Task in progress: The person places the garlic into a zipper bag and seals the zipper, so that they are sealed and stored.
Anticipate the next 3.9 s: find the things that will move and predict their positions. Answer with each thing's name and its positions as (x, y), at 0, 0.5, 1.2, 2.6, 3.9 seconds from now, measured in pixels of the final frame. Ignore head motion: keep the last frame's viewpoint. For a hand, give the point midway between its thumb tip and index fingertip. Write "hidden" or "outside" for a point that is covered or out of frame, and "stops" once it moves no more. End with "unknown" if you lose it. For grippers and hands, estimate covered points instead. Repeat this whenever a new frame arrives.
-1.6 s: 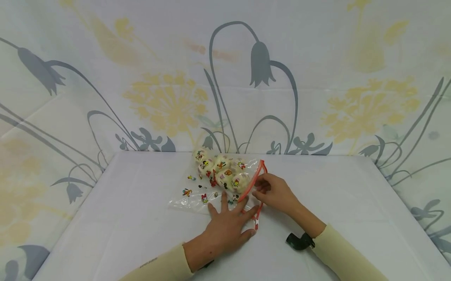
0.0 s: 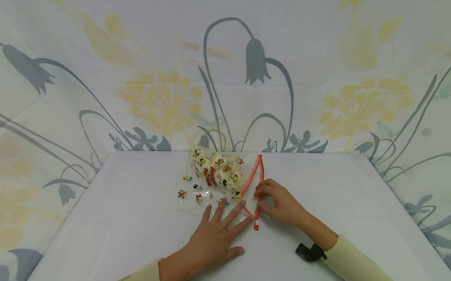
left hand: (251, 232) (250, 230) (248, 233) (245, 225) (248, 221)
right hand: (258, 200) (264, 205) (262, 222) (256, 216) (254, 213)

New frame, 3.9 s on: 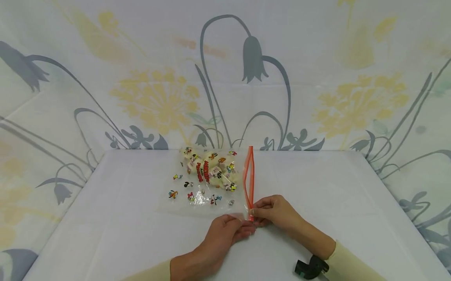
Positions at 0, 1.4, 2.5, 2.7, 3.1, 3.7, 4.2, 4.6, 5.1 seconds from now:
right hand: (252, 211) (252, 209) (252, 184) (252, 181) (252, 176) (254, 165) (254, 157) (254, 154) (255, 153)

